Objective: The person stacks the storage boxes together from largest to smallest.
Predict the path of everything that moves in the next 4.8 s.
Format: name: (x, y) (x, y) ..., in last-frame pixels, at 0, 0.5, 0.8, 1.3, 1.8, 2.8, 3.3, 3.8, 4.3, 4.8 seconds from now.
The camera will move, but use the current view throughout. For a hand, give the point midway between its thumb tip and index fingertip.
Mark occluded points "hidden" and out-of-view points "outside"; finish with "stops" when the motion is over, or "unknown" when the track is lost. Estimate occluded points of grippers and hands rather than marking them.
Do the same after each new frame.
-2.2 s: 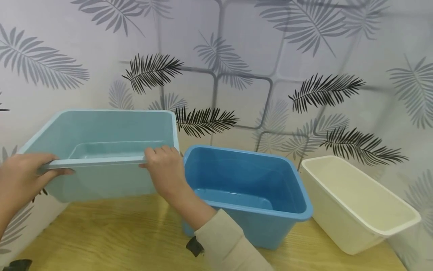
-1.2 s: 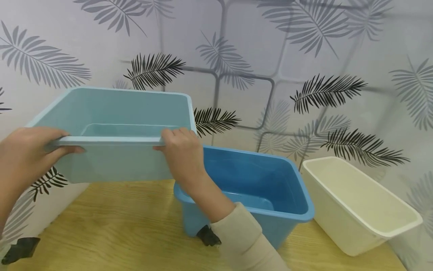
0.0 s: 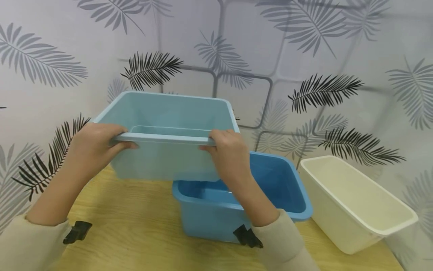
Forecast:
pale teal storage box: (168, 135) (190, 137) (202, 139) (222, 139) (238, 142) (247, 152) (247, 157) (247, 162) (245, 166) (243, 169)
left hand: (139, 144) (160, 145) (173, 146) (192, 147) (207, 150) (217, 160) (217, 165) (218, 170) (217, 176) (216, 181)
right hand: (207, 145) (227, 147) (239, 149) (258, 151) (274, 154) (285, 164) (285, 170) (284, 177) (282, 182) (279, 188)

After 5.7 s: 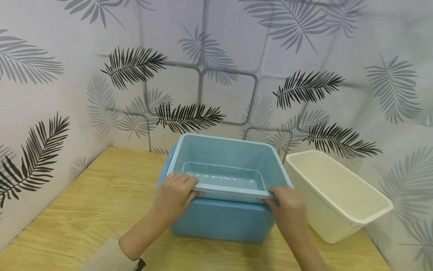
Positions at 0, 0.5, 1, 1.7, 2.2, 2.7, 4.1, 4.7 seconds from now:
left hand: (202, 186) (202, 188) (202, 190) (203, 194) (202, 193) (213, 188) (294, 208) (318, 219)
right hand: (262, 190) (261, 194) (258, 196) (257, 199) (255, 198) (257, 194) (317, 199) (327, 204)

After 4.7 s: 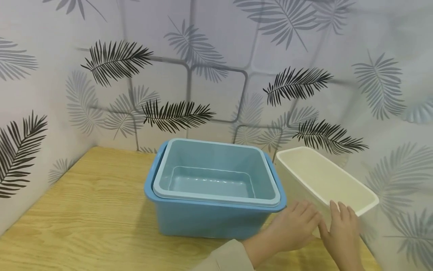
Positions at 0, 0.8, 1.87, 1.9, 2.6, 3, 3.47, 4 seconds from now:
cream storage box: (324, 187) (324, 187) (321, 191) (321, 191) (320, 193) stops
left hand: (307, 217) (300, 205) (300, 201) (300, 201) (297, 201) (297, 200) (303, 206) (302, 202)
right hand: (316, 201) (310, 202) (318, 208) (319, 209) (325, 210) (327, 210) (335, 212) (335, 208)

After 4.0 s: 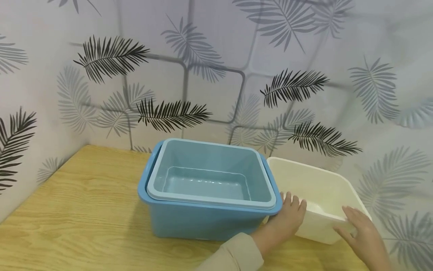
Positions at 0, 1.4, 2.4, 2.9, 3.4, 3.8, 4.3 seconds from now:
cream storage box: (317, 199) (330, 204) (347, 184) (353, 172) (350, 162) (340, 157) (321, 151)
left hand: (297, 204) (297, 203) (310, 181) (314, 170) (311, 158) (299, 153) (282, 148)
right hand: (329, 211) (352, 220) (376, 202) (380, 192) (374, 180) (372, 178) (353, 170)

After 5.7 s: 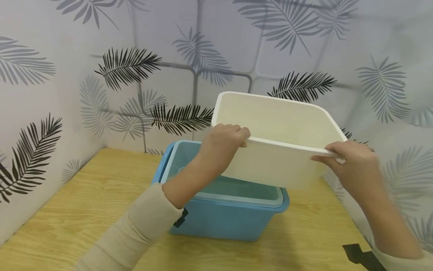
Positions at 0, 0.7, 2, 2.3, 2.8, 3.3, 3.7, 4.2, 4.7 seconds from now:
cream storage box: (274, 139) (252, 138) (232, 150) (230, 154) (226, 159) (224, 162) (222, 164) stops
left hand: (244, 143) (224, 142) (206, 155) (204, 160) (201, 167) (200, 174) (199, 177) (198, 181) (199, 182)
right hand: (312, 154) (291, 151) (269, 163) (265, 168) (260, 175) (257, 181) (255, 184) stops

